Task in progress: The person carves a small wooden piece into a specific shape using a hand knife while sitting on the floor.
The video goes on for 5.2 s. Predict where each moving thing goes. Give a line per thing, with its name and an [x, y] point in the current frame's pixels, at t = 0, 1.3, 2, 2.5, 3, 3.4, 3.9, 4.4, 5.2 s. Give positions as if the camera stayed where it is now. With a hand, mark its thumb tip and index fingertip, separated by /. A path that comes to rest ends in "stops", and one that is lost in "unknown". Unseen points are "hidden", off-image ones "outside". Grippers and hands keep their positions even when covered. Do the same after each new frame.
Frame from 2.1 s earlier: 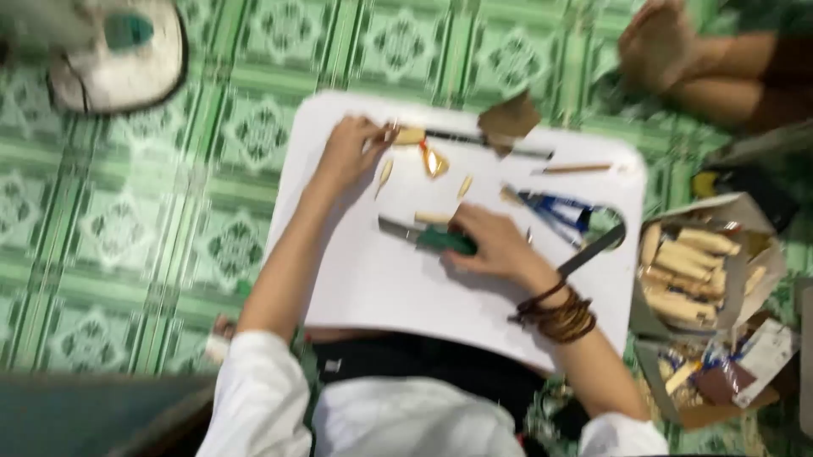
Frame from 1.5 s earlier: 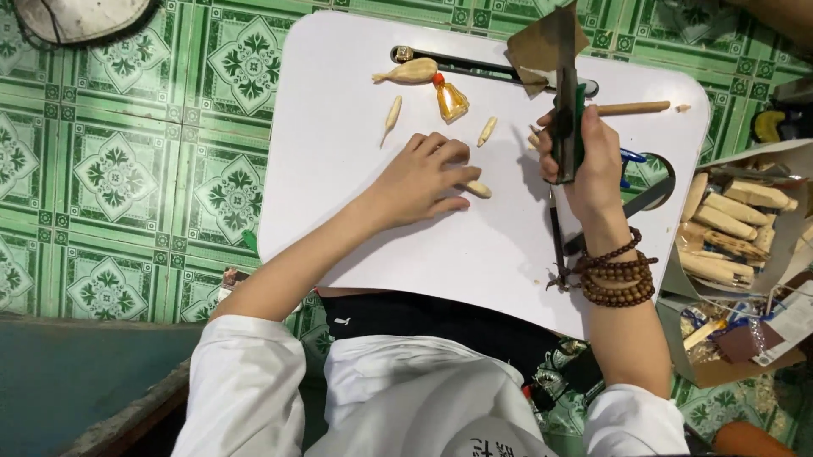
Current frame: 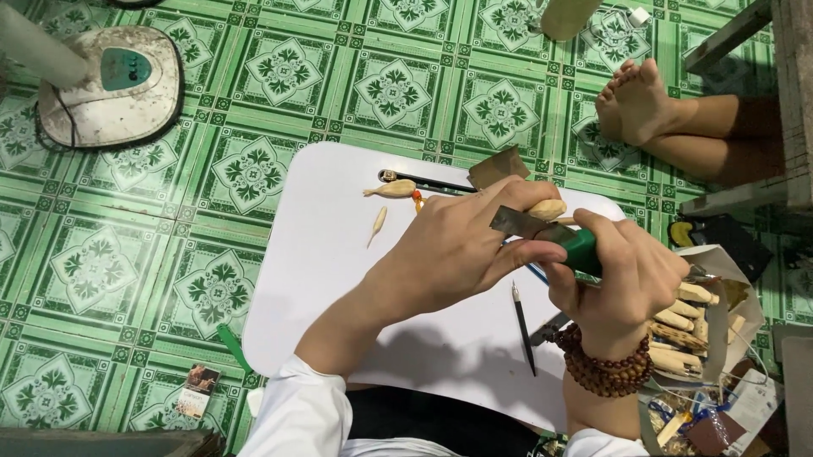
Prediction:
green-handled knife: [561, 240] [567, 245] [567, 255] [567, 260] [565, 262] [571, 262] [636, 248] [581, 249] [584, 240]
partly carved wooden stick: [536, 213] [531, 218] [528, 229] [532, 236] [529, 238] [537, 241] [525, 227] [552, 219] [548, 196]
left hand: [554, 256]/[549, 200] [553, 269]/[546, 199] [547, 275]/[540, 217] [551, 284]/[545, 226] [547, 286]/[543, 228] [555, 285]/[542, 229] [547, 245]/[547, 207] [558, 271]/[573, 183] [539, 241]/[570, 165]
right hand: [556, 264]/[582, 211] [564, 273]/[578, 214] [567, 287]/[583, 211] [571, 291]/[583, 214] [549, 284]/[581, 215] [570, 290]/[593, 217] [614, 268]/[625, 211] [573, 274]/[591, 215] [575, 264]/[595, 208]

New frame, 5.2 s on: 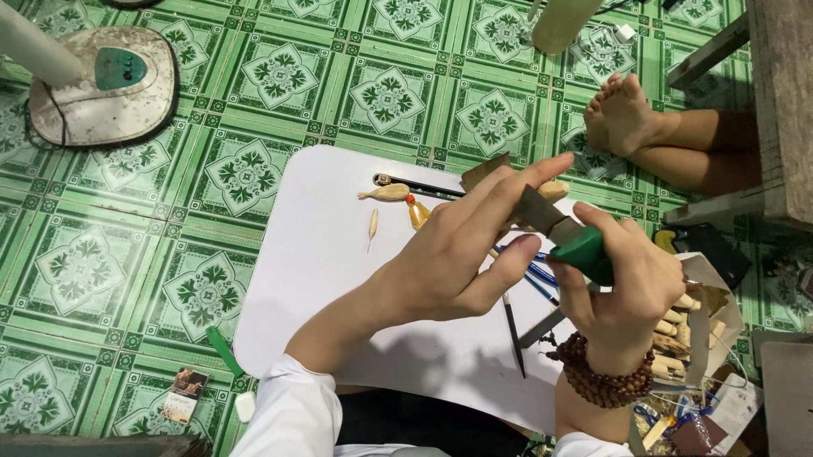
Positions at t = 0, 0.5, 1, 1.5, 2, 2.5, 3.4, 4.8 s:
green-handled knife: [574, 240] [572, 236] [571, 248] [577, 240] [580, 247] [617, 238] [602, 243] [570, 253]
partly carved wooden stick: [541, 197] [549, 196] [541, 204] [518, 221] [554, 211] [525, 195] [526, 204] [545, 222]
left hand: [533, 239]/[562, 167] [549, 227]/[554, 185] [536, 249]/[566, 172] [538, 239]/[552, 193] [551, 248]/[571, 187] [528, 213]/[549, 173] [549, 249]/[552, 179] [552, 265]/[570, 195]
right hand: [566, 263]/[585, 210] [565, 252]/[598, 206] [562, 274]/[578, 216] [567, 262]/[603, 210] [567, 265]/[591, 209] [593, 254]/[626, 203] [584, 261]/[612, 206] [565, 273]/[582, 215]

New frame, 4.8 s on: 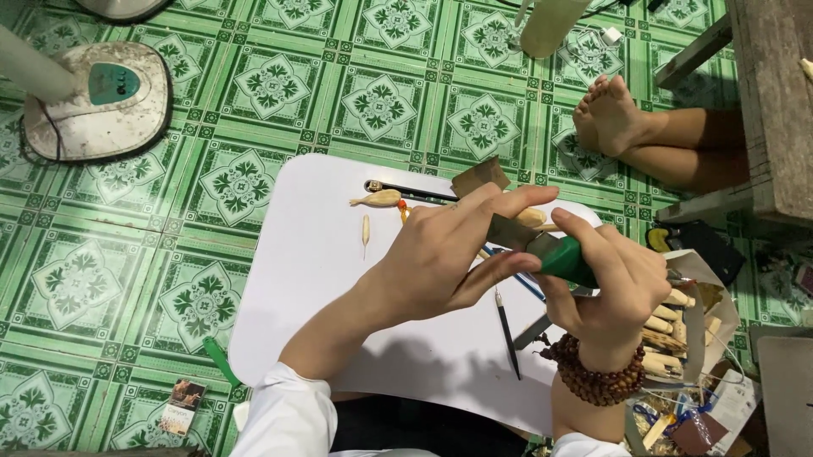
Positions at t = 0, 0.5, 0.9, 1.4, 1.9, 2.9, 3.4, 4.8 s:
green-handled knife: [551, 251] [631, 238] [551, 253] [646, 230] [547, 240] [541, 243] [567, 238] [545, 243]
partly carved wooden stick: [523, 221] [506, 229] [518, 223] [501, 200] [528, 206] [527, 206] [511, 223] [523, 211]
left hand: [531, 263]/[547, 194] [533, 247]/[528, 214] [537, 269]/[536, 216] [521, 227]/[524, 170] [523, 254]/[544, 177] [518, 260]/[547, 189] [529, 242]/[527, 190] [534, 253]/[536, 190]
right hand: [546, 271]/[563, 213] [608, 244]/[641, 202] [546, 272]/[559, 215] [611, 243]/[655, 200] [539, 265]/[558, 207] [539, 263]/[552, 210] [552, 257]/[593, 203] [537, 264]/[565, 204]

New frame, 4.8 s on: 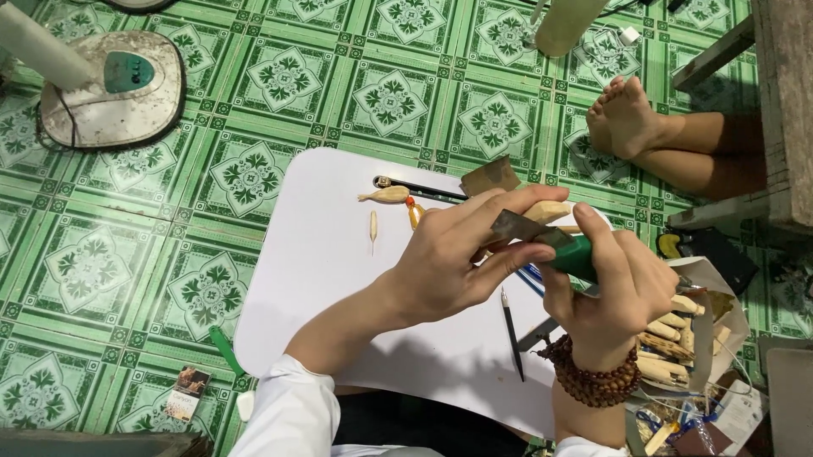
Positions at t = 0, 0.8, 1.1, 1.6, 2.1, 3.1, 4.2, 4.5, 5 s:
green-handled knife: [560, 246] [559, 244] [574, 244] [558, 249] [568, 257] [567, 252] [586, 236] stops
partly carved wooden stick: [540, 213] [541, 207] [516, 224] [535, 218] [527, 224] [532, 212] [503, 205] [503, 200] [505, 198]
left hand: [549, 256]/[555, 193] [546, 251]/[557, 179] [543, 246]/[552, 202] [545, 254]/[555, 201] [552, 273]/[555, 210] [552, 279]/[563, 181] [520, 217]/[540, 179] [515, 209]/[539, 174] [515, 211]/[542, 169]
right hand: [551, 268]/[582, 208] [546, 264]/[577, 206] [558, 264]/[602, 207] [549, 270]/[576, 207] [553, 278]/[587, 215] [555, 275]/[583, 210] [570, 255]/[614, 200] [569, 252]/[610, 199] [566, 252]/[604, 201]

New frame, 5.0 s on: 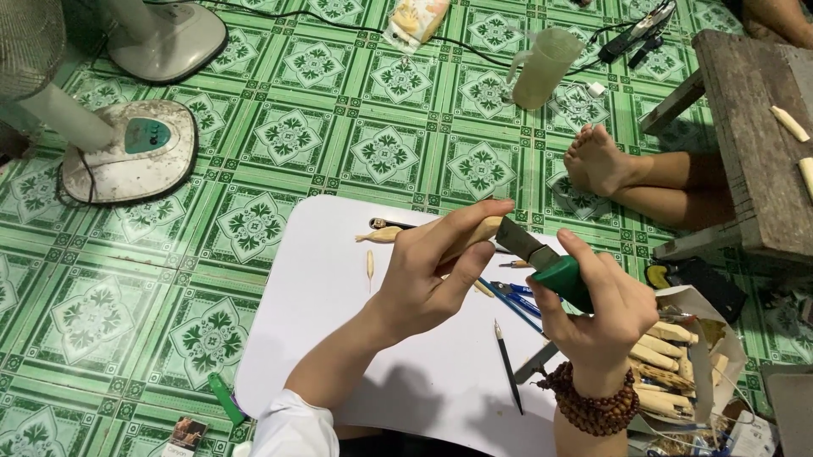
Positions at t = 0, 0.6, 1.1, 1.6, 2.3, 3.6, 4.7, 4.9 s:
green-handled knife: [550, 267] [542, 268] [516, 278] [566, 270] [529, 275] [550, 271] [621, 262] [580, 268]
partly carved wooden stick: [476, 234] [476, 230] [511, 248] [490, 259] [516, 241] [492, 250] [494, 249] [496, 240]
left hand: [486, 244]/[505, 208] [473, 243]/[499, 203] [508, 289]/[527, 227] [518, 279]/[518, 242] [513, 278]/[525, 222] [515, 269]/[505, 233] [515, 263]/[515, 231] [505, 253]/[517, 222]
right hand: [535, 279]/[564, 234] [533, 284]/[555, 235] [518, 297]/[532, 250] [555, 283]/[593, 241] [527, 297]/[550, 239] [538, 289]/[578, 240] [586, 275]/[639, 237] [554, 281]/[583, 238]

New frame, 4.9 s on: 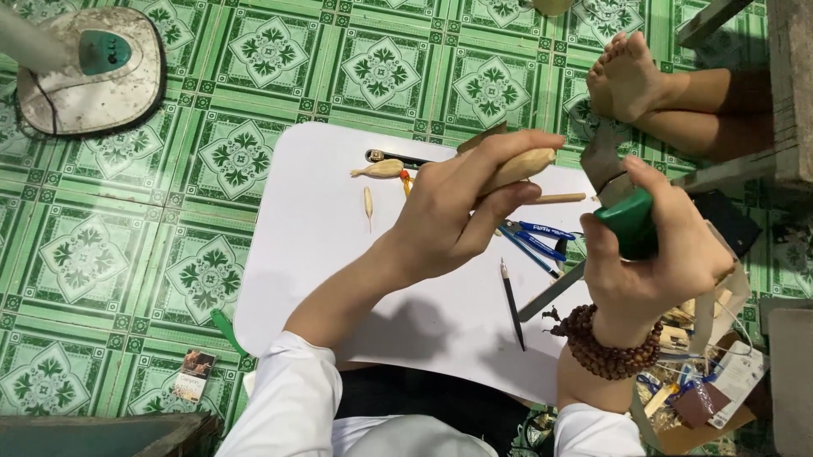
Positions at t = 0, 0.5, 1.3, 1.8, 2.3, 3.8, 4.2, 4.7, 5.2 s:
green-handled knife: [621, 203] [561, 212] [558, 216] [551, 215] [591, 206] [627, 205] [585, 209] [559, 219] [596, 207]
partly carved wooden stick: [520, 169] [539, 174] [510, 169] [519, 179] [510, 178] [521, 177] [504, 176] [531, 180] [521, 164]
left hand: [531, 186]/[550, 145] [542, 220]/[557, 156] [504, 211]/[544, 159] [525, 216]/[524, 169] [516, 192]/[531, 157] [535, 192]/[552, 150] [517, 190]/[531, 148] [542, 228]/[546, 165] [537, 202]/[545, 145]
right hand: [588, 220]/[627, 166] [554, 235]/[587, 172] [544, 240]/[568, 179] [543, 239]/[569, 176] [570, 226]/[601, 172] [600, 231]/[637, 171] [570, 236]/[594, 178] [552, 242]/[576, 178] [580, 225]/[617, 172]

